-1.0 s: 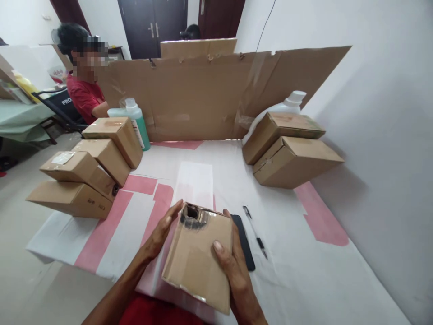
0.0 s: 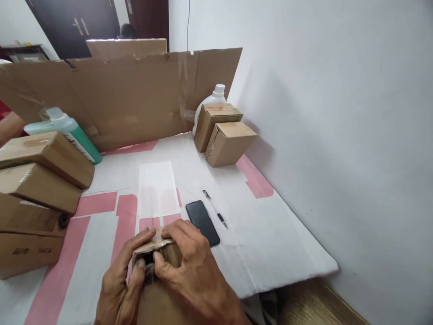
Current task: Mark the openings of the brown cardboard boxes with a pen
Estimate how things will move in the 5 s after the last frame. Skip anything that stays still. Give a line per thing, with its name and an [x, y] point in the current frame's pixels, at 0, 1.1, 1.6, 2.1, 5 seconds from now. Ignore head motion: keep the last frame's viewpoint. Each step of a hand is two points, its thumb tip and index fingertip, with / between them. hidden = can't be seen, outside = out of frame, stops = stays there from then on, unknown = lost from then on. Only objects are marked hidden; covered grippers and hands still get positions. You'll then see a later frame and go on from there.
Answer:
plain brown cardboard box with corner hole: [157, 284] [169, 276] [170, 274] [170, 274] [143, 276]
clear pen with black grip: [215, 209] [210, 217] [201, 223] [245, 190] [212, 228]
black smartphone: [202, 223] [202, 223] [202, 223] [202, 223] [182, 261]
left hand: [143, 255]/[149, 234] [156, 266]/[149, 223] [156, 265]/[149, 223] [154, 262]/[148, 222] [142, 274]/[131, 236]
right hand: [156, 252]/[156, 248] [188, 222]/[188, 220] [178, 230]/[176, 232] [213, 193]/[218, 198] [196, 250]/[155, 270]

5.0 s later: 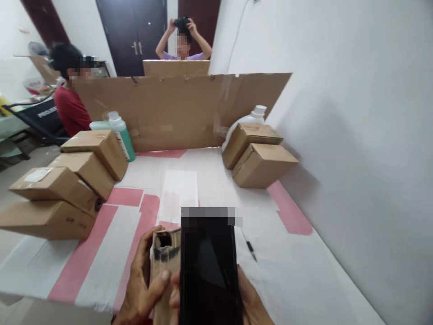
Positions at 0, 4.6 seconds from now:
plain brown cardboard box with corner hole: [166, 271] [7, 260]
small brown cardboard box with clear tape: [264, 166] [175, 198]
black smartphone: [208, 269] [225, 249]
left hand: [167, 268]/[158, 231] [154, 215]/[155, 207]
right hand: [229, 261]/[184, 267] [192, 205]/[184, 198]

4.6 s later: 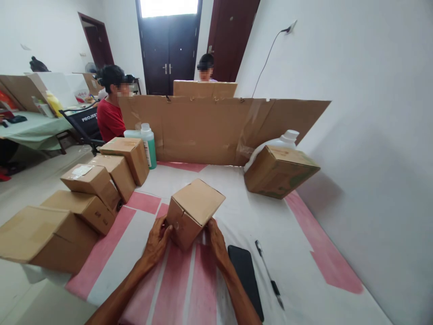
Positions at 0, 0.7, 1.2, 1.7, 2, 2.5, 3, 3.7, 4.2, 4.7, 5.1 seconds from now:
small brown cardboard box with clear tape: [194, 212] [192, 227] [198, 231] [204, 253] [193, 253] [189, 288] [198, 283] [208, 282] stops
clear pen with black grip: [269, 274] [269, 274] [269, 274] [269, 274] [269, 274] [269, 274] [269, 274] [269, 269] [323, 305] [310, 313] [291, 269]
left hand: [172, 225]/[172, 217] [173, 241]/[173, 221] [179, 194]/[183, 198] unknown
right hand: [211, 223]/[202, 214] [210, 234]/[206, 241] [191, 284]/[214, 257] [222, 267]/[229, 237] [212, 266]/[223, 230] [210, 249]/[204, 233] [215, 257]/[206, 234] [272, 281]/[280, 296] [243, 261]/[241, 257] [237, 280]/[236, 280] [276, 278]/[281, 289]

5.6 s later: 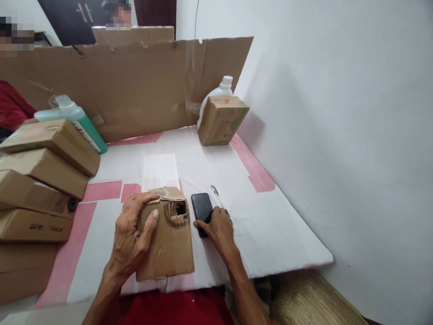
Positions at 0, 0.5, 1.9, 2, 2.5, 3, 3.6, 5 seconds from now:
small brown cardboard box with clear tape: [166, 235] [166, 234] [162, 233] [162, 229] [163, 200] [167, 201] [96, 184] [82, 177]
brown cardboard box with green print: [222, 120] [222, 120] [222, 120] [222, 120] [222, 120] [222, 120] [222, 120] [196, 136]
black smartphone: [203, 213] [216, 216] [211, 244] [228, 228] [210, 216] [210, 212] stops
left hand: [154, 210]/[158, 200] [153, 212]/[158, 202] [152, 207]/[156, 197] [151, 203]/[154, 193] [148, 177]/[151, 170] [136, 199]/[145, 194] [67, 203]/[70, 197] [196, 162]/[182, 146]
right hand: [198, 222]/[212, 214] [217, 211]/[212, 206] [244, 219]/[197, 217] [251, 210]/[210, 206] [213, 205]/[213, 207] [172, 227]/[174, 211] [112, 152]/[108, 167] [210, 150]/[209, 141]

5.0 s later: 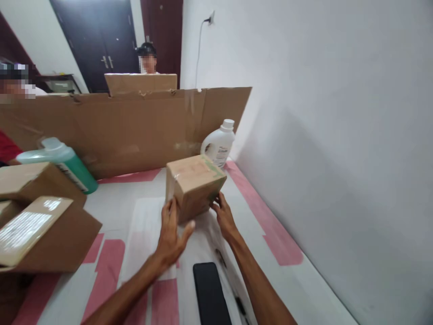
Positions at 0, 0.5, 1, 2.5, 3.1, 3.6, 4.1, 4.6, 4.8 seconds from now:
brown cardboard box with green print: [195, 186] [156, 237] [137, 279] outside outside outside outside outside outside
clear pen with black grip: [232, 285] [232, 285] [232, 285] [232, 285] [232, 285] outside hidden [239, 256] [232, 286]
left hand: [194, 223]/[178, 197] [120, 286]/[113, 258] [103, 310]/[99, 268] outside/[112, 281] [129, 317]/[123, 248] [130, 318]/[121, 247] outside/[119, 257] unknown
right hand: [212, 202]/[211, 188] [172, 244]/[169, 231] unknown

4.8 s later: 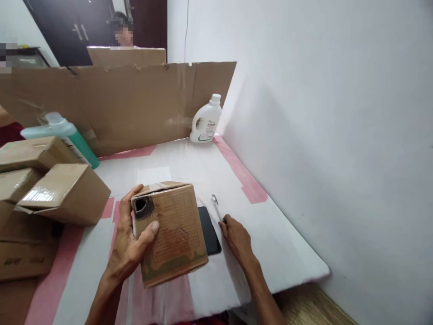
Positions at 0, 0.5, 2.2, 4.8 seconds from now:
brown cardboard box with green print: [169, 234] [172, 236] hidden [222, 138]
black smartphone: [210, 231] [206, 223] [159, 286] [200, 231]
right hand: [223, 221]/[222, 224] [201, 238]/[208, 232] [197, 242]/[156, 255] [241, 140]/[228, 149]

